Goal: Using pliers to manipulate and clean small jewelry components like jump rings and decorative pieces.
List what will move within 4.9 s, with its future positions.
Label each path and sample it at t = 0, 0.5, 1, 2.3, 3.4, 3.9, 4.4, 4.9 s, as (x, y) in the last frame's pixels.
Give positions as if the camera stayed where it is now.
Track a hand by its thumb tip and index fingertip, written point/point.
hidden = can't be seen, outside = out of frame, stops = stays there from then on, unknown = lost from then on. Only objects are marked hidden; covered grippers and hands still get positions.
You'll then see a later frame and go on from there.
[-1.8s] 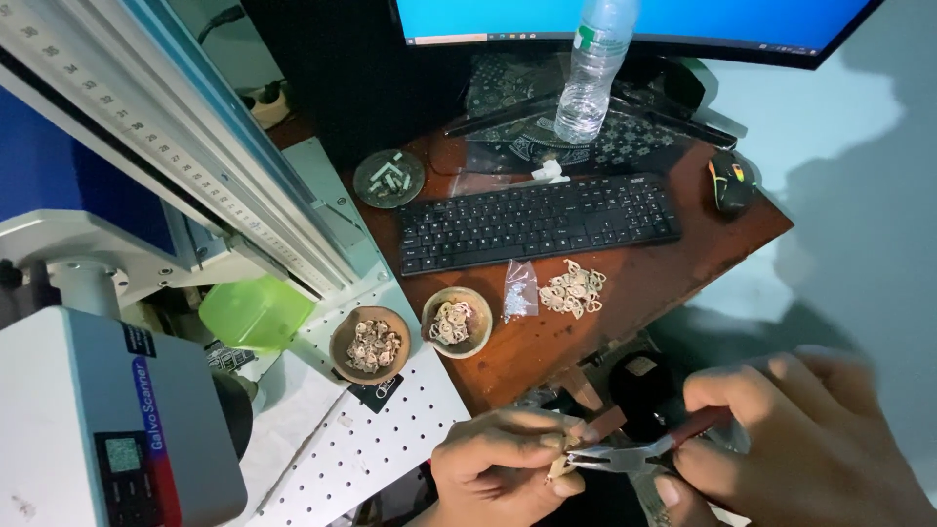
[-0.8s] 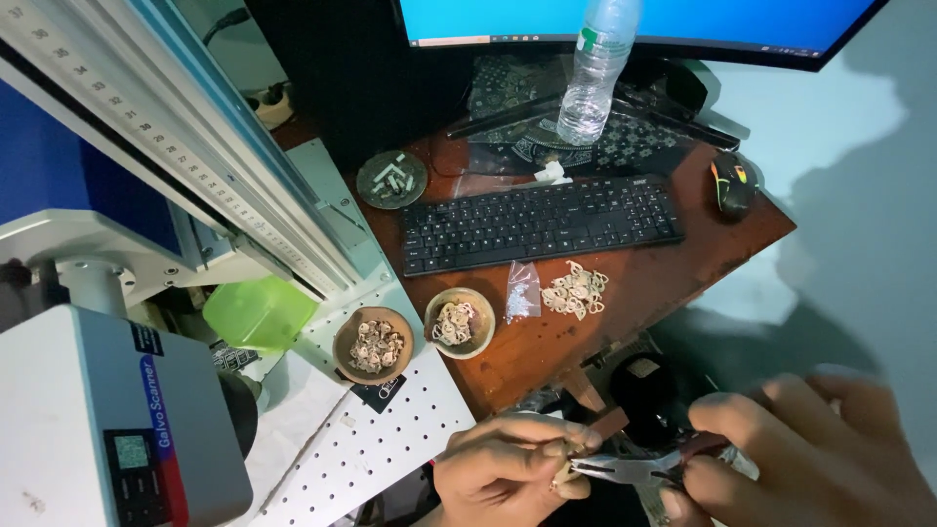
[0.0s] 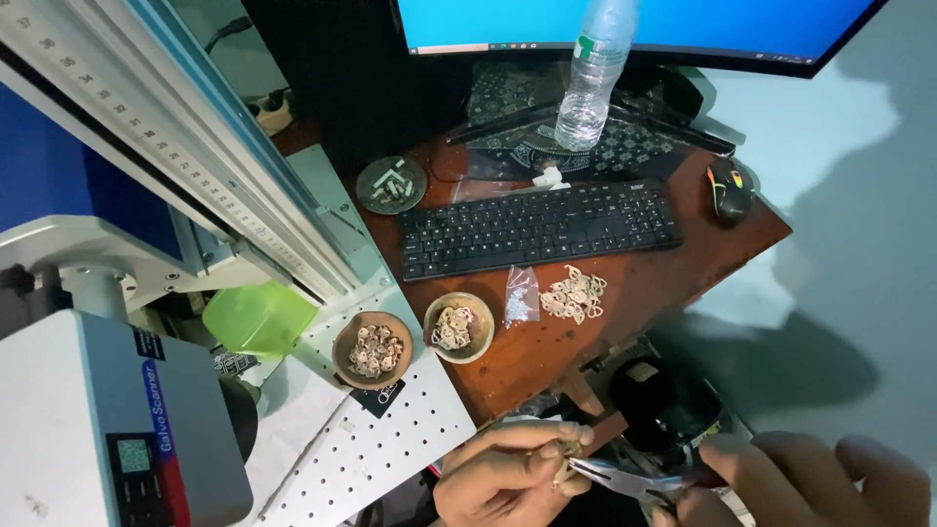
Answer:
red-handled needle-nose pliers: (650, 489) (667, 474) (652, 468) (668, 499) (648, 460) (652, 470) stops
small gold jewelry piece: (565, 463) (568, 454) (568, 464) (591, 498) (566, 473) (573, 481) (568, 486) (565, 487)
left hand: (579, 459)/(562, 442) (568, 466)/(553, 439) (575, 468)/(562, 448) (597, 523)/(589, 482) (570, 472)/(575, 440) (568, 488)/(578, 450) (562, 494)/(568, 446) (532, 494)/(574, 467)
right hand: (672, 502)/(708, 511) (661, 478)/(729, 496) (674, 493)/(708, 478) (679, 482)/(727, 500) (675, 475)/(702, 458) (681, 470)/(703, 459) (673, 474)/(708, 472) (673, 480)/(707, 472)

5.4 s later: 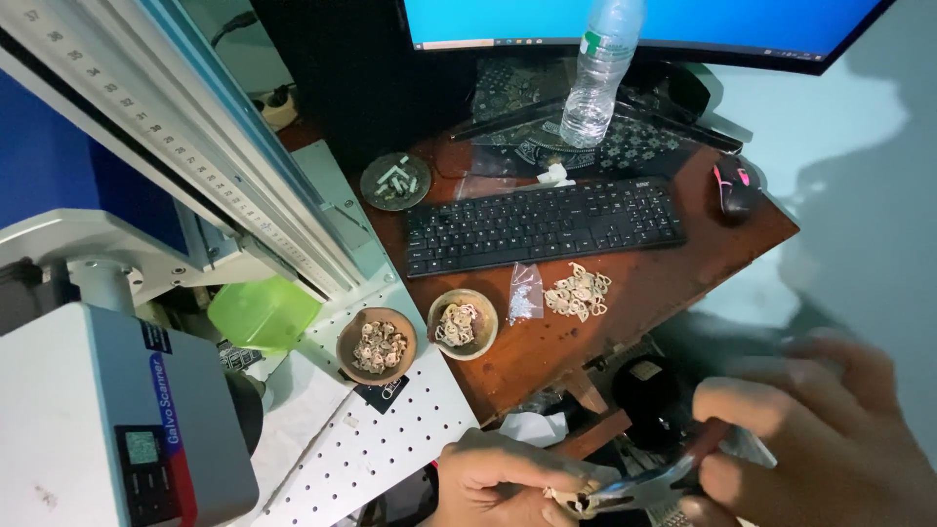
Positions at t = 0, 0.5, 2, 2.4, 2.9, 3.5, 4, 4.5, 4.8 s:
red-handled needle-nose pliers: (662, 483) (658, 484) (664, 443) (651, 445) (645, 435) (582, 416) (592, 415) (584, 416) (575, 397)
small gold jewelry piece: (572, 501) (570, 498) (574, 481) (573, 486) (576, 468) (551, 375) (553, 374) (559, 376) (559, 369)
left hand: (561, 485)/(615, 476) (551, 506)/(565, 456) (571, 485)/(570, 457) (573, 485)/(589, 480) (562, 471)/(573, 444) (537, 391)/(538, 369) (539, 389)/(540, 368) (547, 393)/(549, 369) (537, 388)/(545, 367)
right hand: (670, 500)/(723, 480) (676, 484)/(716, 480) (615, 481)/(615, 451) (605, 487)/(632, 470) (605, 461)/(631, 460) (599, 427)/(575, 414) (610, 427)/(570, 428) (598, 432)/(583, 417) (596, 419)/(575, 421)

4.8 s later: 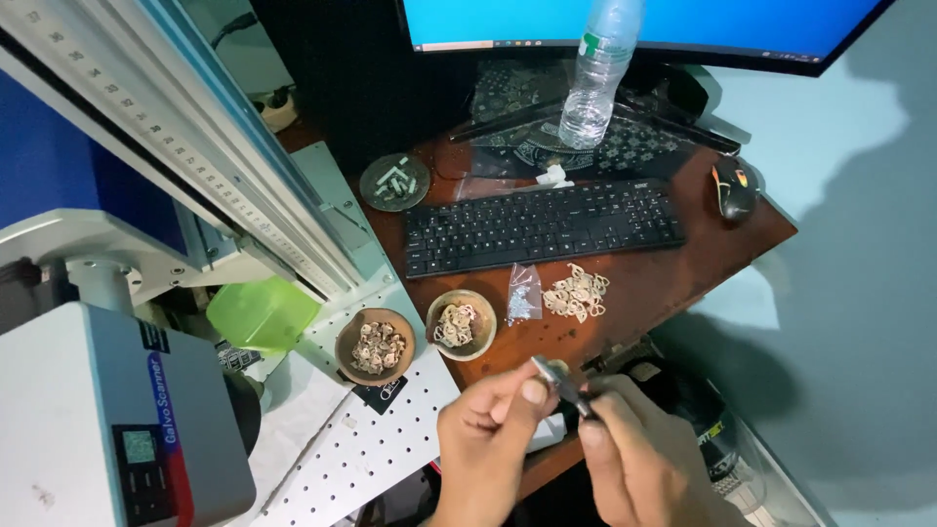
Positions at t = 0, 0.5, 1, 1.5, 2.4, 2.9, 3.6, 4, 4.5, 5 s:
red-handled needle-nose pliers: (572, 397) (603, 316) (594, 291) (564, 324) (519, 313) (519, 314) (592, 322) (635, 418) (658, 452) (653, 440)
small gold jewelry piece: (556, 369) (557, 340) hidden hidden hidden hidden hidden hidden hidden hidden
small gold heart-shaped jewelry piece: hidden hidden hidden hidden hidden (468, 315) (493, 327) (538, 376) (549, 398) (550, 411)
left hand: (535, 388)/(542, 367) (546, 356)/(551, 326) (450, 336)/(469, 327) (465, 328)/(462, 323) (454, 316)/(467, 304) (462, 314)/(464, 302) (485, 325)/(484, 311) (524, 377)/(516, 344) (536, 405)/(523, 368) (541, 415)/(520, 390)
right hand: (593, 419)/(573, 421) (565, 350)/(602, 364) (594, 304)/(601, 312) (540, 341)/(538, 335) (521, 326)/(526, 328) (526, 328)/(531, 322) (548, 336)/(559, 339) (555, 392)/(580, 392) (566, 409)/(605, 409) (563, 418)/(596, 419)

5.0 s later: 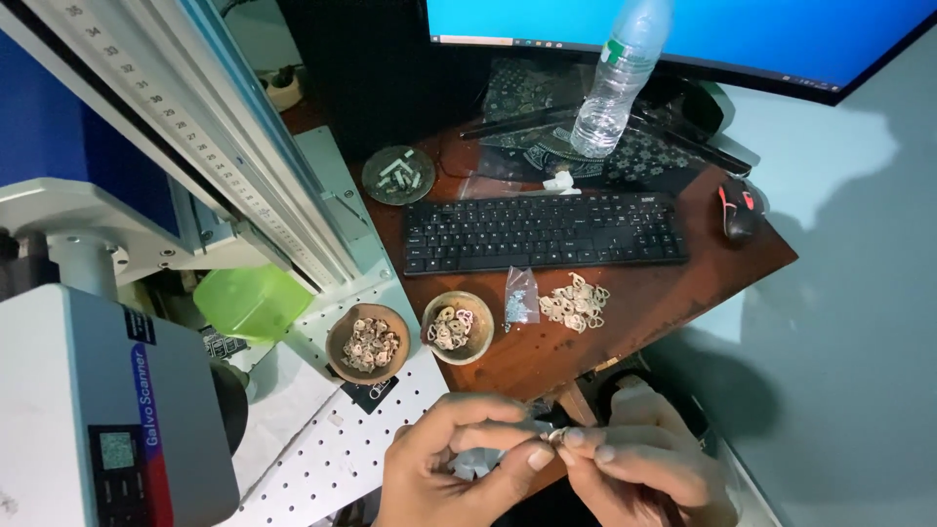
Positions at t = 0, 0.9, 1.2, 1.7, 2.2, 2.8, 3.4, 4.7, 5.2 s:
red-handled needle-nose pliers: (661, 474) (651, 451) (646, 431) (634, 428) (638, 430) (630, 427) (640, 438) (635, 423) (638, 400)
small gold heart-shaped jewelry piece: (556, 436) (558, 451) (562, 464) (559, 489) (562, 490) (559, 492) (557, 499) (567, 478) (572, 456)
left hand: (545, 439)/(524, 410) (547, 447)/(514, 436) (550, 458)/(529, 419) (555, 491)/(578, 459) (560, 486)/(580, 457) (551, 495)/(573, 471) (546, 498)/(575, 470) (567, 500)/(576, 452) (561, 472)/(567, 436)
right hand: (571, 446)/(609, 452) (567, 452)/(581, 435) (578, 462)/(579, 436) (576, 485)/(557, 421) (587, 479)/(563, 420) (578, 488)/(555, 426) (577, 483)/(565, 427) (580, 473)/(560, 410) (589, 452)/(568, 399)

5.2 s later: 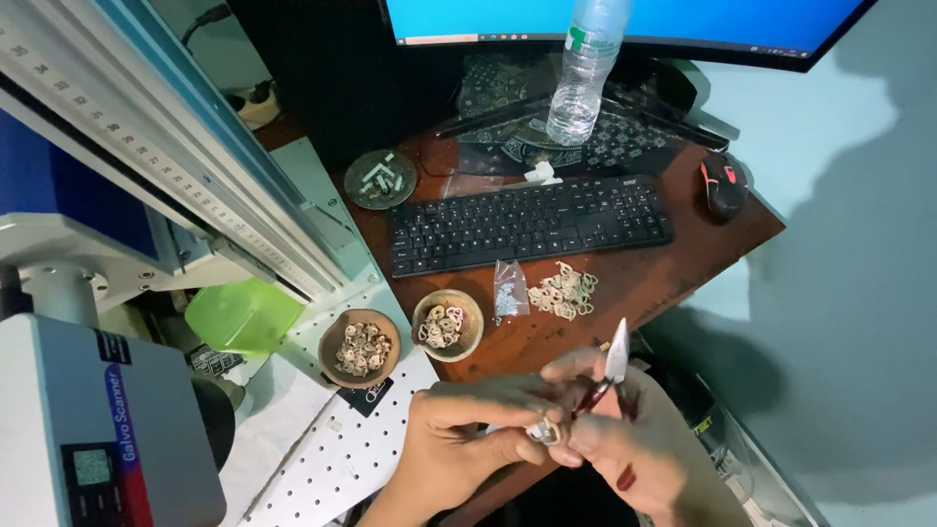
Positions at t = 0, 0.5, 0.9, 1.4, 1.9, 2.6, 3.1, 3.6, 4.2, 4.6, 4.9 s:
red-handled needle-nose pliers: (613, 373) (602, 343) (641, 387) (610, 418) (604, 416) (605, 422) (604, 441) (609, 454) (605, 453) (604, 453) (622, 429)
small gold heart-shaped jewelry piece: (545, 430) (518, 411) (513, 409) (531, 434) (534, 434) (530, 432) (534, 449) (530, 463) (538, 470) (537, 469) (524, 448)
left hand: (536, 447)/(539, 411) (512, 429)/(510, 393) (511, 423)/(495, 390) (524, 448)/(514, 424) (525, 442)/(523, 418) (525, 443)/(516, 423) (519, 464)/(522, 437) (513, 479)/(522, 447) (521, 481)/(529, 455) (521, 476)/(530, 451) (515, 466)/(506, 429)
right hand: (568, 427)/(547, 379) (603, 330)/(578, 298) (645, 379)/(600, 424) (623, 438)/(658, 427) (617, 432)/(650, 424) (612, 436)/(658, 429) (616, 466)/(658, 436) (619, 469)/(686, 442) (616, 467)/(677, 444) (614, 470)/(667, 443) (636, 454)/(692, 429)

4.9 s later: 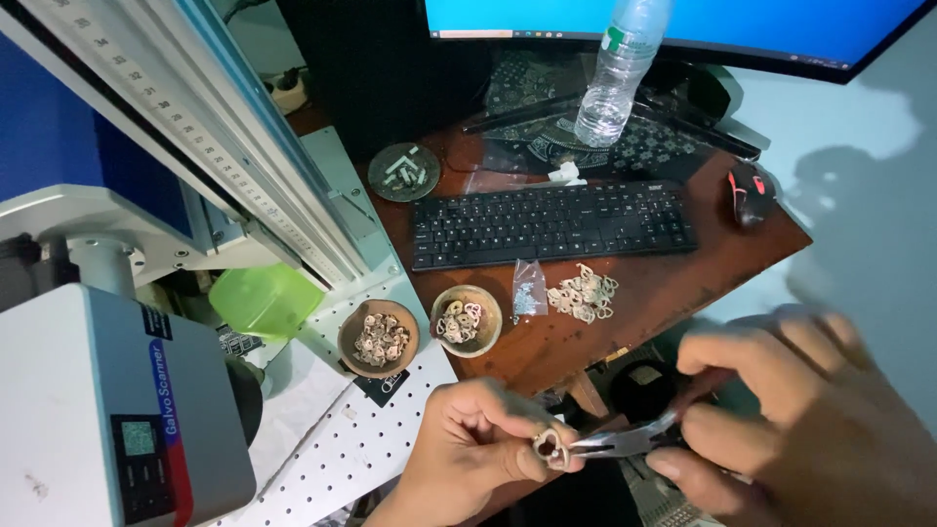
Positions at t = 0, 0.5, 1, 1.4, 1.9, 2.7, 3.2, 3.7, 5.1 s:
red-handled needle-nose pliers: (647, 435) (666, 464) (636, 370) (622, 364) (622, 365) (655, 441) (660, 438) (655, 449) (636, 352)
small gold heart-shaped jewelry piece: (552, 448) (558, 458) (569, 434) (583, 435) (586, 443) (578, 428) (571, 429) (570, 439) (577, 424)
left hand: (543, 465)/(534, 428) (553, 478)/(533, 451) (568, 455)/(533, 422) (587, 447)/(562, 423) (581, 451)/(564, 439) (579, 434)/(575, 418) (570, 427)/(566, 422) (568, 442)/(564, 424) (589, 455)/(582, 400)
right hand: (662, 461)/(720, 440) (675, 476)/(709, 490) (617, 428)/(593, 434) (597, 435)/(669, 427) (592, 429)/(608, 444) (594, 424)/(595, 426) (584, 417)/(595, 429) (588, 435)/(594, 444) (593, 418)/(672, 414)

